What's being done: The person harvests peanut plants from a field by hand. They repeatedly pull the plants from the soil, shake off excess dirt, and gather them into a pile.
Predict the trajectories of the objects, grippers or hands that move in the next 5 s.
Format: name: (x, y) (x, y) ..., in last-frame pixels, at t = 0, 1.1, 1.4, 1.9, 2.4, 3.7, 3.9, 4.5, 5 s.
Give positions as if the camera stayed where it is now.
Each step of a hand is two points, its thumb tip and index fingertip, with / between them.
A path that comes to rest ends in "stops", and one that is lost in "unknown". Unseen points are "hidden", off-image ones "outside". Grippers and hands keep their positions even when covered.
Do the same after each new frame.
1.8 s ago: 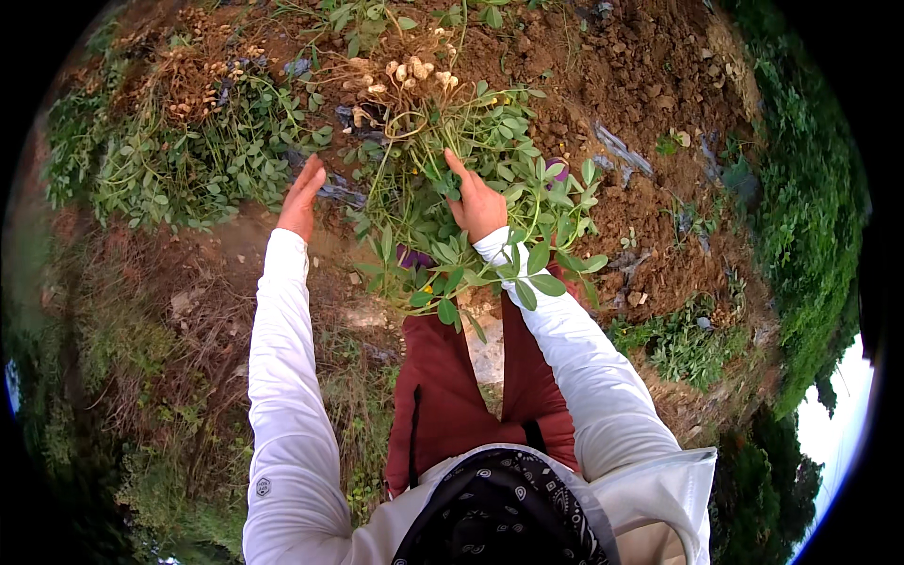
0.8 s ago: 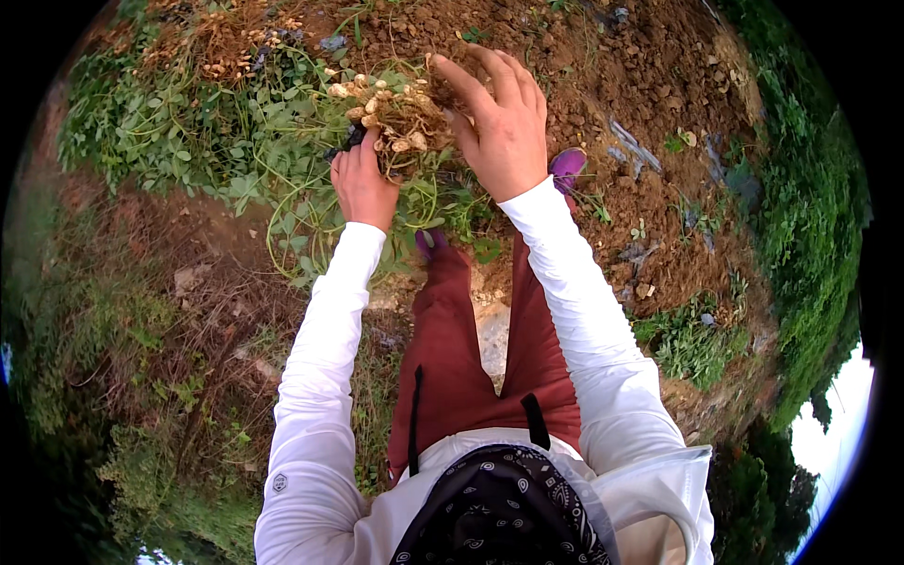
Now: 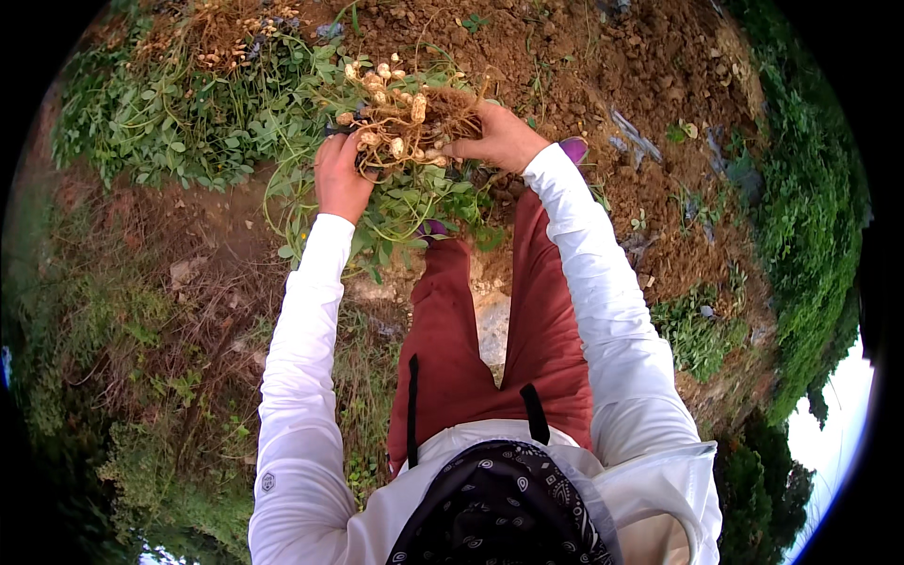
leafy peanut plant with pods: (393, 148) (400, 153) (397, 154) (405, 152) (412, 139) (401, 139) (393, 133) (395, 145) (420, 148)
left hand: (371, 166)/(362, 133) (403, 151)/(387, 120) (405, 151)/(384, 120) (402, 138)/(376, 115) (396, 142)/(375, 115) (397, 150)/(400, 121) (383, 147)/(382, 121) (314, 135)/(305, 116) (354, 147)/(347, 133)
right hand: (448, 135)/(440, 88) (423, 116)/(439, 84) (424, 112)/(430, 82) (450, 110)/(445, 81) (438, 131)/(441, 132) (468, 99)/(460, 107) (449, 119)/(455, 117) (410, 156)/(421, 140) (453, 161)/(460, 148)

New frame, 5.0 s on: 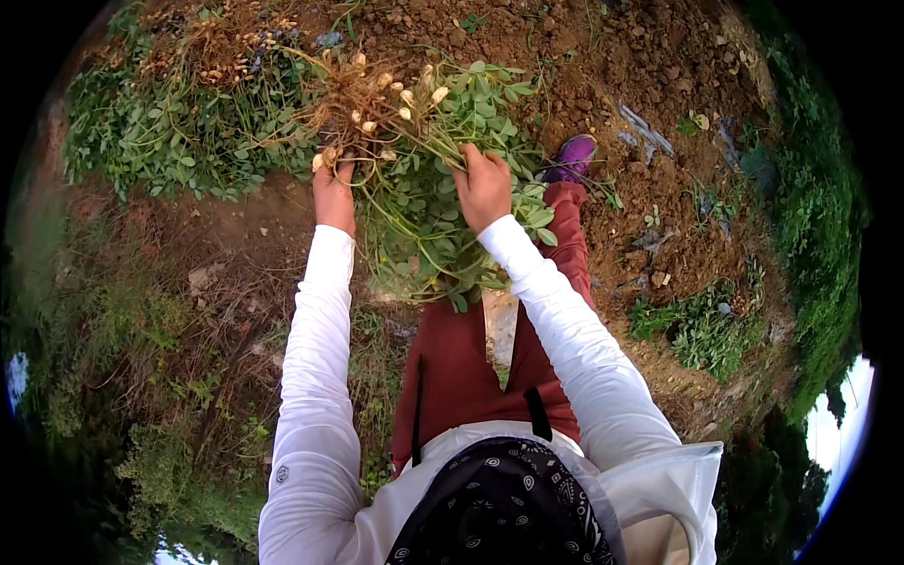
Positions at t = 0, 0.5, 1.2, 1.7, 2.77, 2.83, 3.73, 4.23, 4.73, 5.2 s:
leafy peanut plant with pods: (417, 155) (291, 216) (279, 117) (279, 117) (279, 117) (279, 117) hidden hidden hidden hidden
left hand: (352, 158)/(346, 145) (219, 221)/(206, 202) (357, 194)/(350, 175) (394, 174)/(390, 162) outside outside unknown
right hand: (451, 166)/(458, 153) (341, 240)/(341, 206) (436, 201)/(446, 201) (561, 157)/(554, 152) unknown

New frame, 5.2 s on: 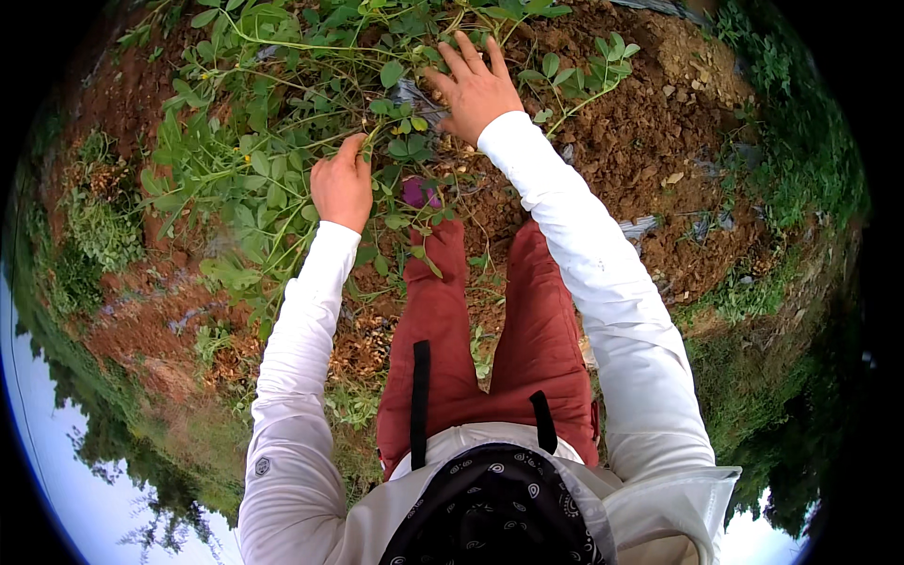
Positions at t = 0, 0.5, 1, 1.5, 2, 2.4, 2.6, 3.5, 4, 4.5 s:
peanut plant with black plastic scrap: (346, 106) (389, 111) (386, 140) (380, 158) (374, 158) (369, 184) (426, 204) (483, 270) (595, 158) (576, 168)
left hand: (361, 157)/(362, 139) (455, 95)/(468, 80) (364, 129)/(359, 102) (366, 132)/(383, 98) (356, 143)/(357, 126) (365, 210)/(367, 187) (418, 257)/(400, 237) (461, 379)/(448, 334) (584, 182)/(562, 175) (532, 220)/(514, 207)
right hand: (447, 115)/(433, 69) (444, 183)/(439, 171) (459, 173)/(463, 167) (464, 195)/(456, 169) (476, 191)/(461, 172) (499, 187)/(481, 130) (512, 219)/(493, 167) (520, 296)/(499, 276) (631, 160)/(624, 141) (616, 179)/(609, 150)

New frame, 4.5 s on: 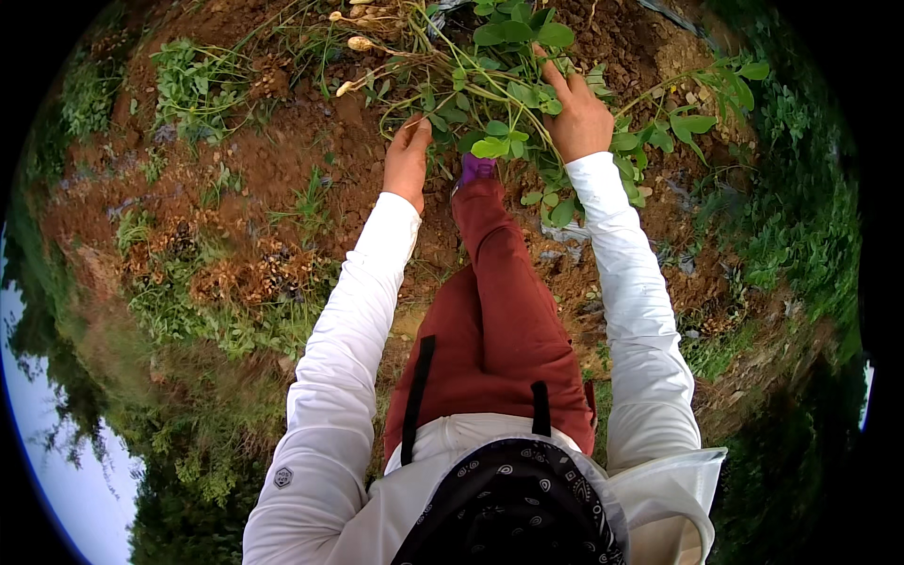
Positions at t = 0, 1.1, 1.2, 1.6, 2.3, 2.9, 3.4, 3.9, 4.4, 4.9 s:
peanut plant with black plastic scrap: (501, 85) (440, 66) (414, 64) (325, 73) (277, 73) (207, 93) (234, 81) (286, 65) (362, 85) (395, 93)
left hand: (426, 121)/(418, 116) (288, 91)/(299, 92) (279, 76)/(291, 78) (270, 69)/(290, 69) (235, 116)/(237, 89) (137, 133)/(156, 113) (159, 125)/(174, 104) (240, 89)/(258, 70) (176, 48)/(194, 45) (280, 5)/(305, 12)
right hand: (549, 109)/(540, 61) (468, 90)/(461, 47) (452, 108)/(445, 51) (350, 144)/(329, 85) (360, 26)/(376, 11) (221, 160)/(267, 70) (302, 102)/(290, 67) (325, 134)/(346, 77) (436, 90)/(435, 78) (476, 82)/(474, 79)

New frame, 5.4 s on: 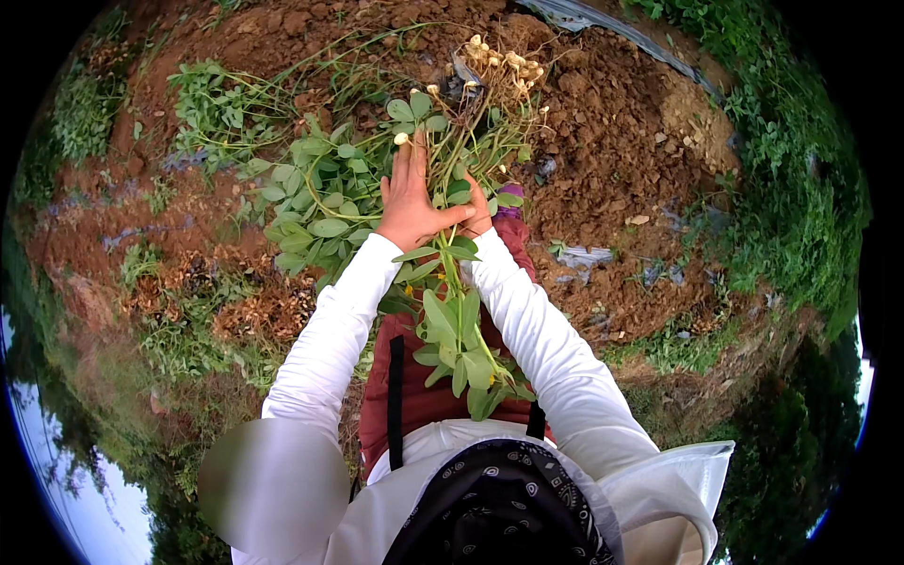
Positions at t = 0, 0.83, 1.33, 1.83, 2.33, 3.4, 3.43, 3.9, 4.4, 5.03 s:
peanut plant with black plastic scrap: (424, 184) (361, 144) (457, 168) (425, 221) (392, 320) (327, 392) (327, 391) (318, 363) (318, 363) hidden
left hand: (473, 214)/(418, 133) (378, 162)/(340, 133) (450, 156)/(434, 122) (415, 217)/(406, 175) (420, 330)/(417, 309) (345, 401)/(320, 399) (346, 397)/(319, 396) (384, 356)/(370, 350) (365, 242)/(347, 227) (292, 127)/(298, 104)
right hand: (466, 169)/(438, 161) (384, 180)/(382, 140) (477, 150)/(461, 162) (440, 203)/(428, 213) (437, 310)/(429, 302) (357, 373)/(361, 366) (358, 373)/(363, 364) (405, 319)/(407, 314) (431, 198)/(421, 194) (438, 179)/(429, 178)

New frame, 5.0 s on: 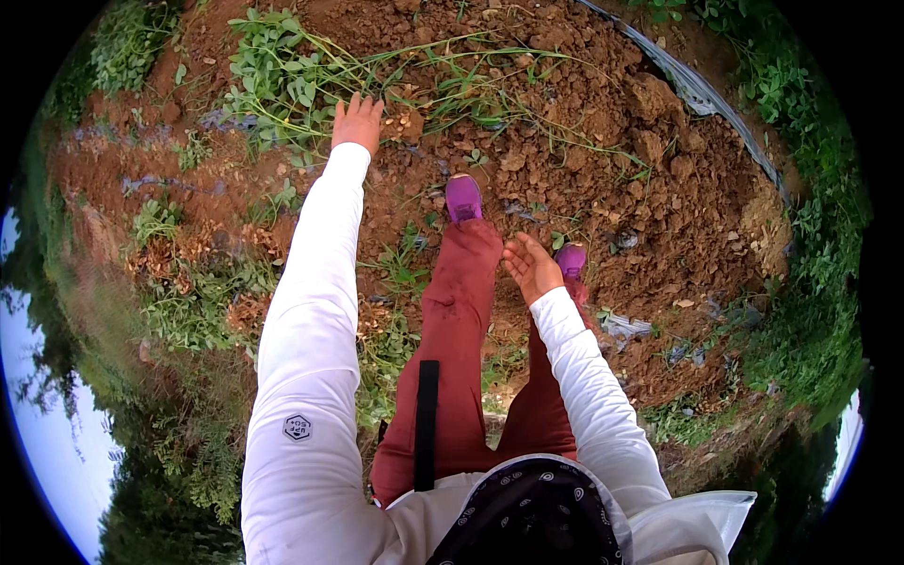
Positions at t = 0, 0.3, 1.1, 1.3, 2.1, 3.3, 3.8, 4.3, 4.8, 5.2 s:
small peanut plant with pods: (314, 85) (314, 85) (445, 288) (448, 245) (550, 254) (653, 209) (625, 248) (598, 238) (577, 235) (568, 228)
left hand: (366, 126)/(379, 98) (342, 104)/(360, 85) (498, 312)/(500, 302) (580, 297)/(586, 282) (587, 247)/(588, 217) (635, 233)/(627, 212) (575, 279)/(579, 247) (562, 274)/(561, 253) (527, 239)/(524, 232) (577, 214)/(554, 198)
right hand: (532, 241)/(519, 233) (495, 240)/(485, 234) (484, 251)/(490, 222) (587, 216)/(565, 192) (594, 194)/(593, 190) (677, 168)/(681, 172) (648, 210)/(659, 208) (618, 200)/(626, 199) (578, 206)/(588, 207) (555, 235)/(571, 227)

